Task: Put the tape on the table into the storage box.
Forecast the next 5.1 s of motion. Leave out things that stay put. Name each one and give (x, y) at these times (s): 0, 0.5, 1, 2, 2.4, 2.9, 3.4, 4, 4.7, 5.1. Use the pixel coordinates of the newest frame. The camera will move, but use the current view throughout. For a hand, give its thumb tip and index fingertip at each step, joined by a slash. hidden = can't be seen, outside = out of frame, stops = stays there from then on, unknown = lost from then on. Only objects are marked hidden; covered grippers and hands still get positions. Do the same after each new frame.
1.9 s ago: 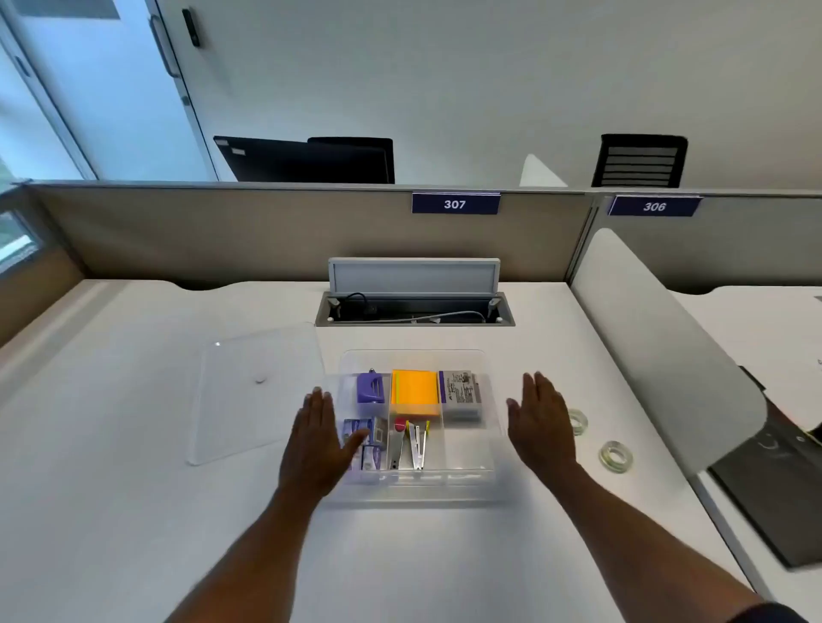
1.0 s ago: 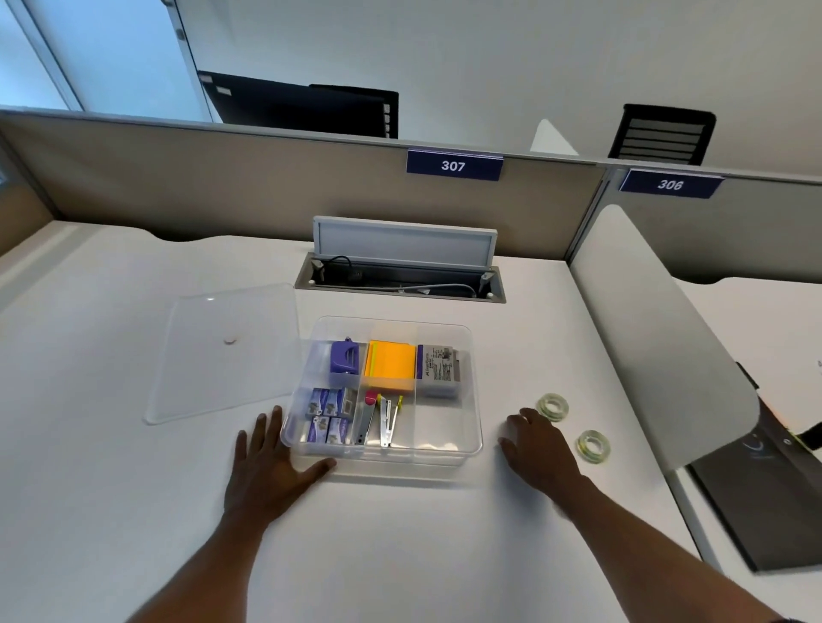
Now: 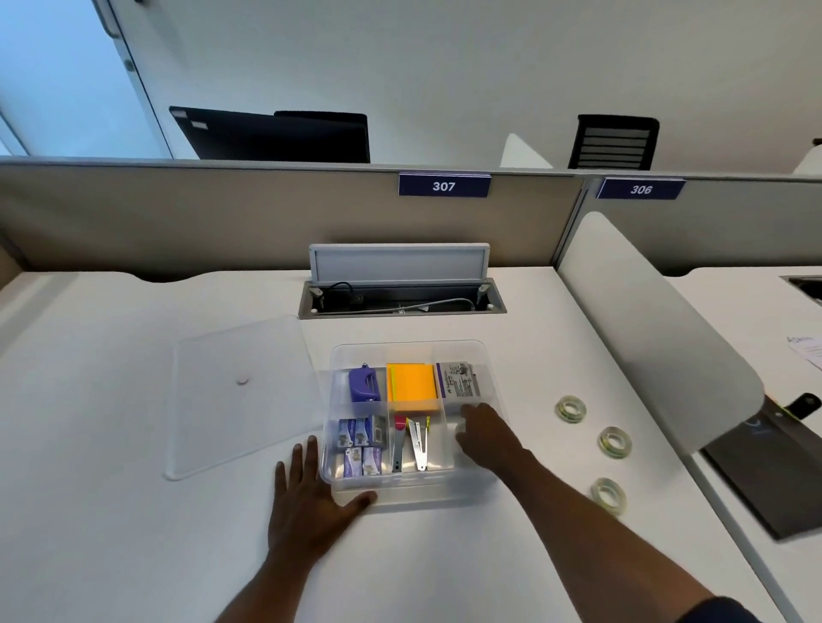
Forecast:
clear tape roll: (615, 442) (615, 442) (615, 442) (615, 442) (589, 429) (560, 413) (477, 405) (463, 423) stops
clear tape roll: (608, 496) (608, 496) (608, 496) (608, 496) (608, 496) (608, 496) hidden hidden hidden (546, 449)
right hand: (464, 428)/(464, 416) (558, 410)/(561, 395) (560, 422)/(562, 414) (488, 403)/(480, 389) (589, 437)/(596, 431) (565, 414)/(554, 411) (478, 415)/(465, 398) (536, 406)/(534, 394) (589, 481)/(594, 482) (549, 449)/(542, 439)

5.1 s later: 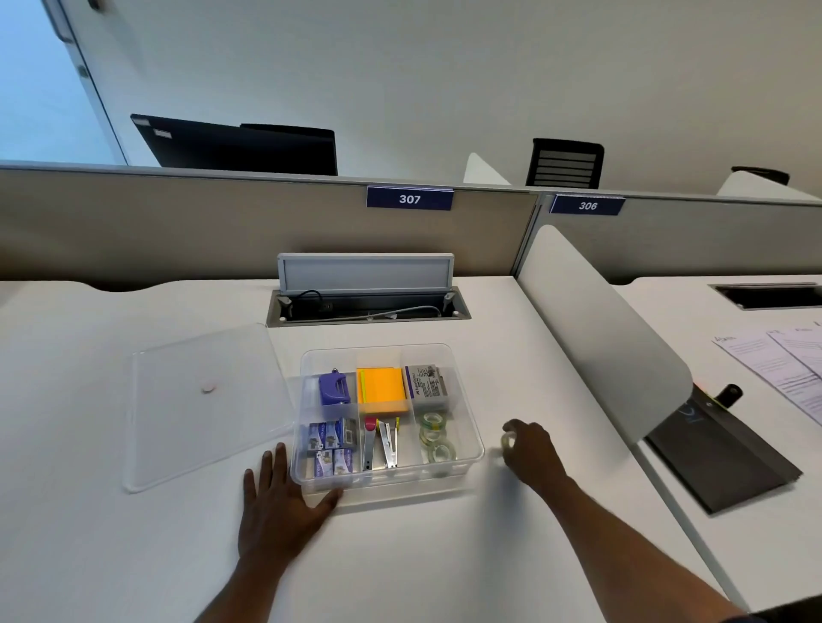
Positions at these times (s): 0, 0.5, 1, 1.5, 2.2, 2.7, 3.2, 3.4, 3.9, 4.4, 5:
clear tape roll: (509, 442) (440, 431) (434, 435) (428, 431) (426, 426) (424, 420) (424, 422) (424, 421) hidden hidden hidden
right hand: (511, 441)/(505, 433) (450, 440)/(433, 421) (457, 415)/(438, 401) (435, 426)/(425, 404) (435, 425)/(419, 404) (424, 427)/(431, 410) (418, 429)/(428, 414) (415, 429)/(428, 413) (424, 442)/(436, 424) (421, 453)/(436, 433) (429, 454)/(439, 435)

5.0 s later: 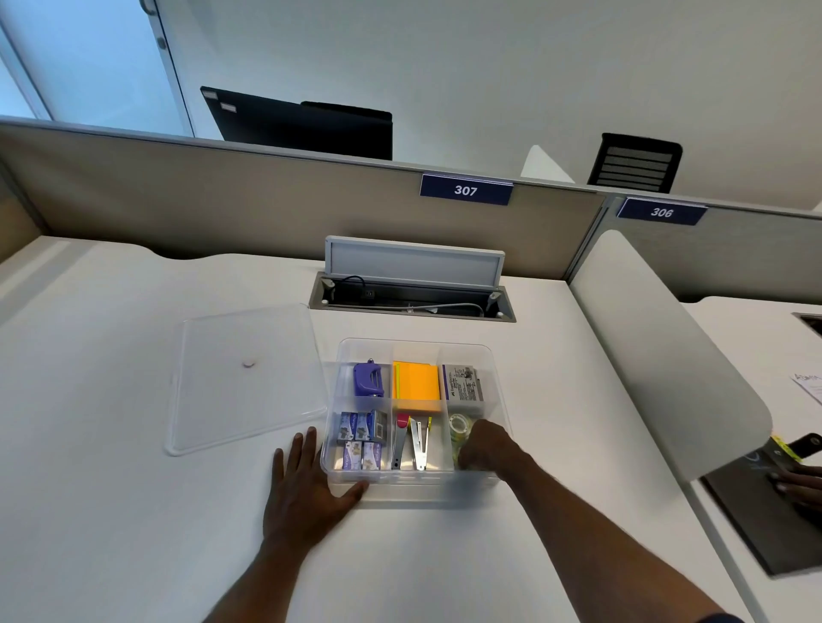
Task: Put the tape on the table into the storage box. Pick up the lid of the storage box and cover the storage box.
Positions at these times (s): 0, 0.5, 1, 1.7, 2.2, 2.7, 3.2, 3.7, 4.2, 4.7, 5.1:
clear plastic box lid: (248, 374) (248, 374) (248, 374) (248, 374) (248, 374) (248, 374) (242, 368) (239, 370) (247, 366) (334, 238) (406, 255)
left hand: (364, 482)/(322, 431) (365, 482)/(323, 431) (365, 482)/(324, 430) (362, 486)/(316, 430) (281, 441)/(244, 421) (235, 425)/(217, 409) (205, 416)/(159, 403) (192, 413)/(150, 402) (159, 380)/(151, 374) (272, 317)/(269, 306) (313, 288)/(316, 280)
right hand: (460, 462)/(472, 442) (460, 465)/(469, 452) (467, 459)/(473, 449) (489, 423)/(487, 425) (444, 377)/(451, 394) (339, 361)/(354, 378) (297, 380)/(304, 382) (289, 382)/(303, 382) (321, 338)/(314, 338) (397, 313)/(394, 313) (518, 259)/(470, 273)

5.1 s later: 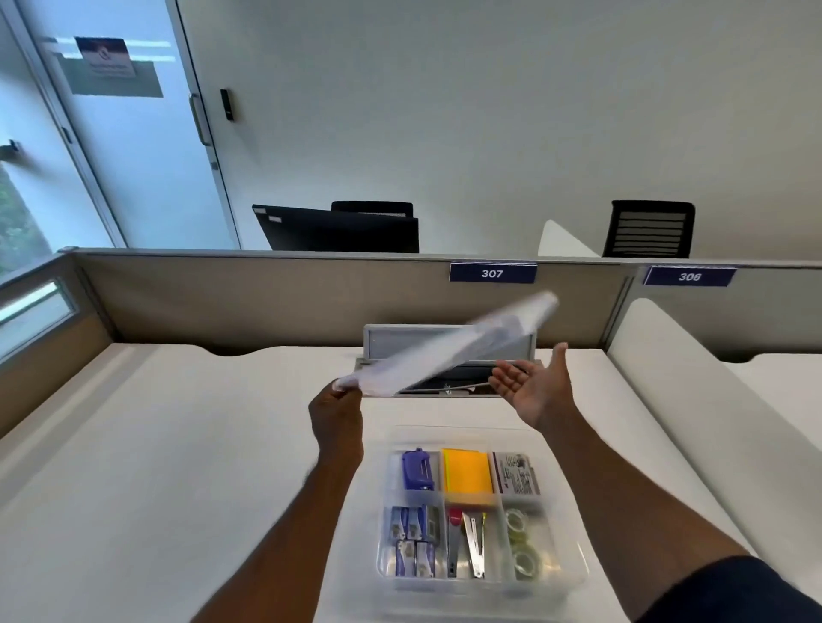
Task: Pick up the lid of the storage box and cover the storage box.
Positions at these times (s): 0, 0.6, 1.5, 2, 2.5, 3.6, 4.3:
clear plastic box lid: (447, 347) (469, 425) (473, 489) (475, 499) stops
left hand: (363, 386)/(366, 380) (375, 435)/(372, 409) (386, 494)/(381, 490) (388, 504)/(388, 500) (389, 517)/(378, 488) (390, 454)/(375, 458) (403, 440)/(391, 422)
right hand: (556, 344)/(509, 358) (545, 408)/(537, 407) (533, 463)/(549, 459) (535, 471)/(550, 460) (544, 484)/(554, 456) (547, 458)/(554, 467) (528, 434)/(532, 424)

